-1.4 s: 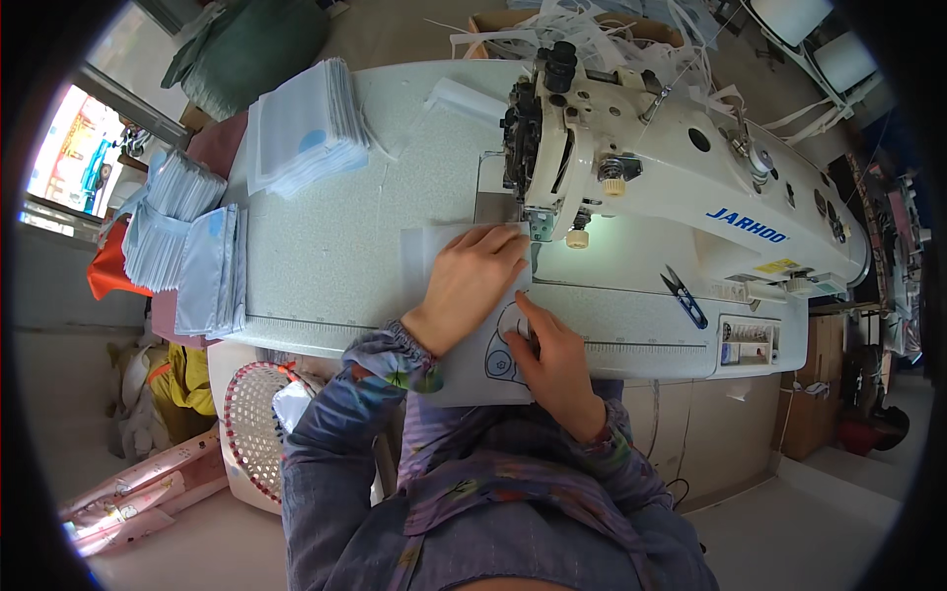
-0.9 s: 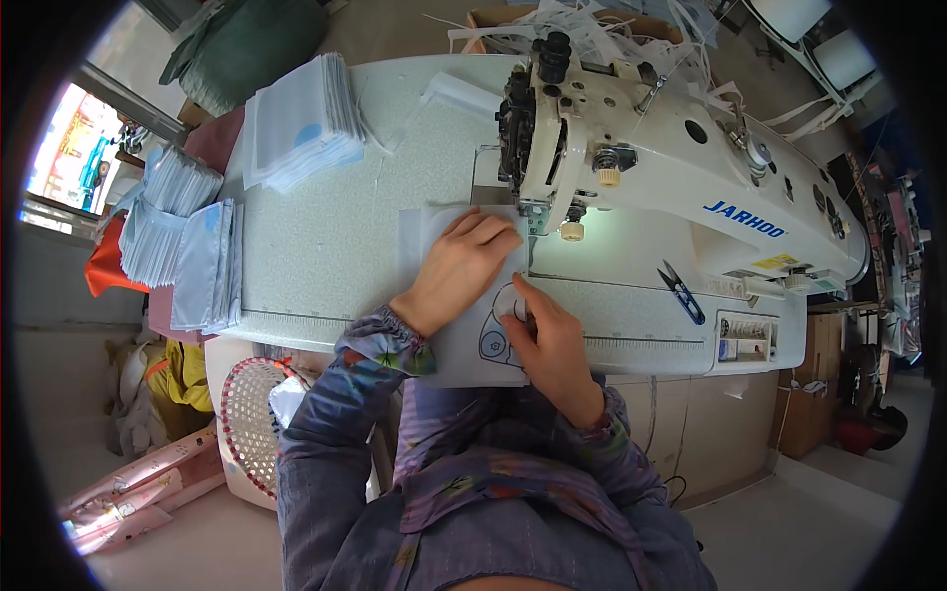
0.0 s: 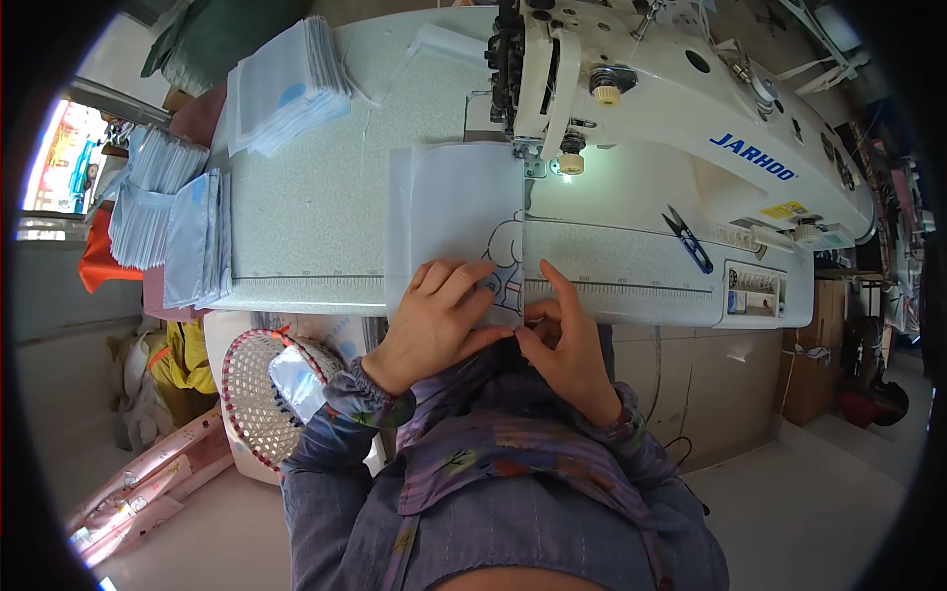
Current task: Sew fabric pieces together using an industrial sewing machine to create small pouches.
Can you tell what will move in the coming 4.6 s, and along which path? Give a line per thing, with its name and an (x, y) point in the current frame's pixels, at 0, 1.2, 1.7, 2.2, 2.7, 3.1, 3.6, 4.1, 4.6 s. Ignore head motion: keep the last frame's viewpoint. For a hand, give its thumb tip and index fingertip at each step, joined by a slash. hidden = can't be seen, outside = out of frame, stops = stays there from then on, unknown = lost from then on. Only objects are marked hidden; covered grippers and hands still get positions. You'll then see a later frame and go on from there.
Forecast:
light blue fabric pouch with cartoon print: (459, 236) (463, 229) (459, 145) (455, 94) (450, 93) (437, 226) (432, 219) (436, 212) (433, 210)
left hand: (496, 334)/(497, 292) (486, 323)/(516, 291) (473, 240)/(501, 217) (473, 179)/(498, 164) (488, 147)/(497, 131) (498, 227)/(502, 185) (491, 225)/(504, 182) (491, 239)/(514, 215) (487, 258)/(503, 239)
right hand: (524, 328)/(541, 262) (523, 223)/(522, 179) (525, 222)/(523, 181) (526, 224)/(522, 184) (523, 223)/(520, 181) (538, 206)/(523, 175) (541, 208)/(524, 184) (551, 275)/(527, 254) (561, 216)/(528, 184)

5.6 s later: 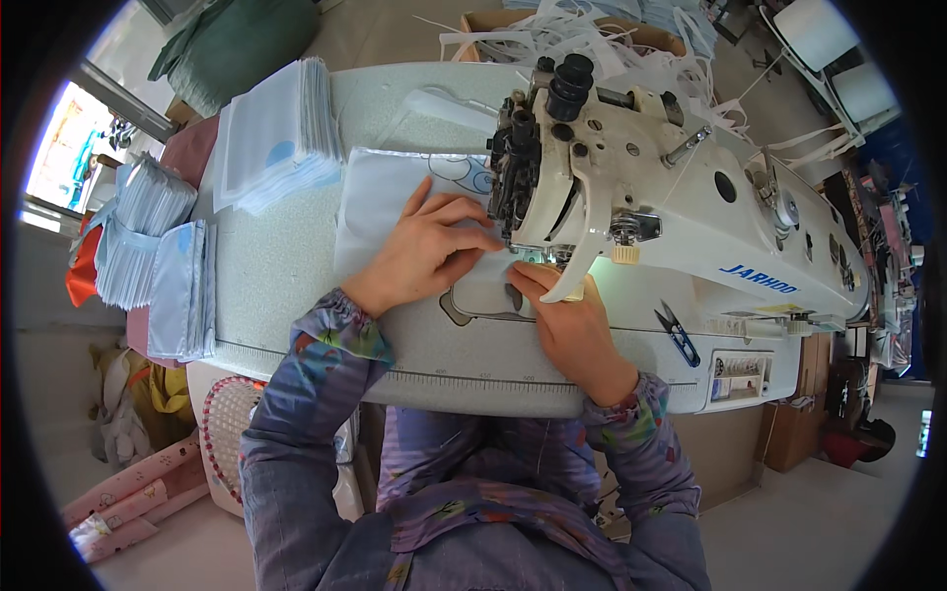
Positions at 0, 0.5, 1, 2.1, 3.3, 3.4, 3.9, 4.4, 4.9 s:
light blue fabric pouch with cartoon print: (422, 216) (419, 217) (458, 320) (469, 321) (468, 224) (466, 220) (425, 228) (418, 229) (416, 196)
left hand: (466, 256)/(491, 249) (446, 246)/(487, 234) (491, 309)/(497, 265) (475, 321)/(488, 283) (433, 294)/(461, 289) (435, 286)/(464, 280) (453, 290)/(492, 267) (469, 285)/(496, 269) (468, 245)/(481, 232)
right hand: (543, 304)/(514, 275) (543, 300)/(514, 275) (543, 295)/(515, 267) (538, 297)/(521, 271) (502, 331)/(507, 277) (502, 331)/(507, 275) (509, 318)/(513, 271) (532, 303)/(514, 271) (531, 301)/(515, 274)

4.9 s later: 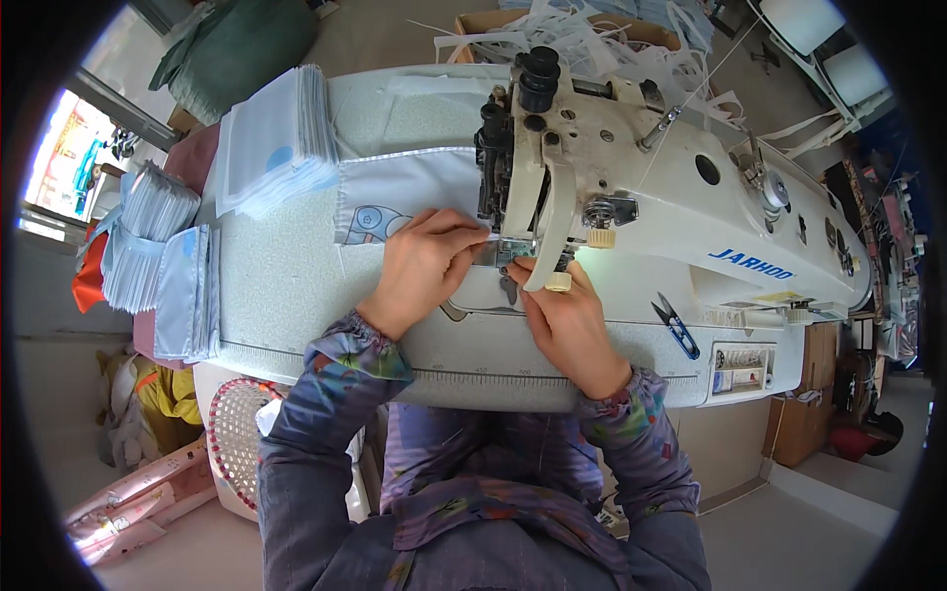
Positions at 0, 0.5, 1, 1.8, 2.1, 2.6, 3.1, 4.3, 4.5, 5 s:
light blue fabric pouch with cartoon print: (413, 197) (406, 175) (179, 295) stops
pale fabric pouch with blue dot: (262, 136) (262, 136) (262, 136) (253, 143) (319, 238) (440, 349) (440, 349) (445, 334) (444, 335) (444, 326)
left hand: (464, 242)/(476, 230) (328, 222)/(334, 202) (181, 338)/(169, 336) (270, 168)/(271, 157) (348, 322)/(354, 293) (449, 260)/(442, 245) (465, 264)/(443, 262) (501, 299)/(503, 255) (500, 298)/(502, 258) (480, 390)/(495, 366)
right hand: (527, 297)/(510, 270) (528, 288)/(517, 264) (541, 281)/(532, 255) (538, 288)/(527, 264) (512, 353)/(504, 315) (490, 374)/(493, 331) (489, 375)/(492, 333) (489, 366)/(499, 322) (497, 380)/(503, 334) (504, 411)/(514, 357)

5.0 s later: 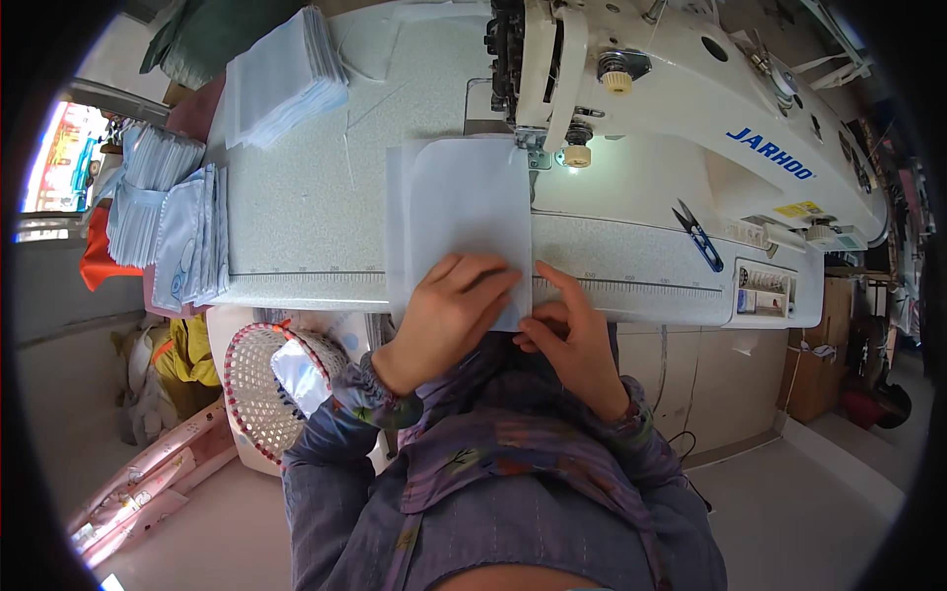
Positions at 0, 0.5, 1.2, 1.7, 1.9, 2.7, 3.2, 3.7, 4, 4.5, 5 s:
pale fabric pouch with blue dot: (460, 233) (462, 232) (458, 130) (455, 82) (453, 82) (435, 216) (433, 205) (432, 157) (430, 127) (433, 183) (490, 240)
left hand: (499, 301)/(514, 273) (486, 339)/(513, 308) (481, 227)/(507, 205) (479, 162)/(504, 151) (476, 138)/(499, 129) (517, 217)/(514, 169) (488, 223)/(504, 202) (462, 186)/(499, 186) (461, 153)/(500, 154) (472, 186)/(501, 170) (526, 216)/(525, 170)
right hand: (525, 324)/(533, 268) (526, 219)/(528, 172) (530, 215)/(526, 174) (534, 212)/(525, 175) (533, 211)/(526, 173) (549, 200)/(528, 170) (550, 202)/(527, 172) (551, 201)/(527, 174) (551, 201)/(527, 173) (556, 200)/(530, 168) (566, 199)/(537, 164)

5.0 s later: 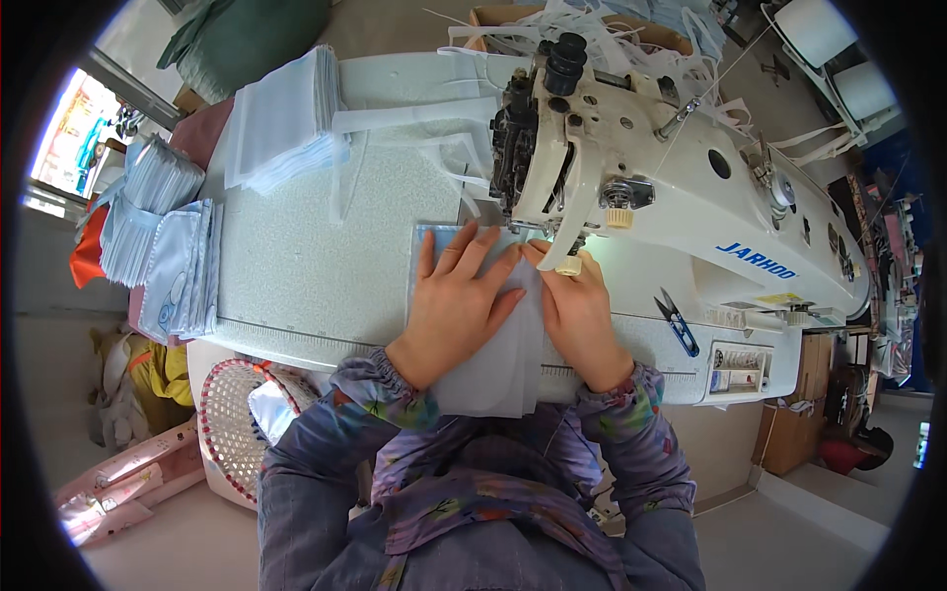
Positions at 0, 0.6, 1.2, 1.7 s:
pale fabric pouch with blue dot: (475, 318) (471, 312) (471, 304) (460, 302)
white fabric trimming strips: (436, 130) (436, 130) (452, 95) (497, 64)
left hand: (512, 295)/(515, 251) (498, 288)/(501, 248) (503, 133)/(507, 88) (416, 119)/(435, 111)
right hand: (552, 281)/(527, 247) (546, 284)/(527, 253) (564, 267)/(564, 253) (554, 276)/(545, 250)

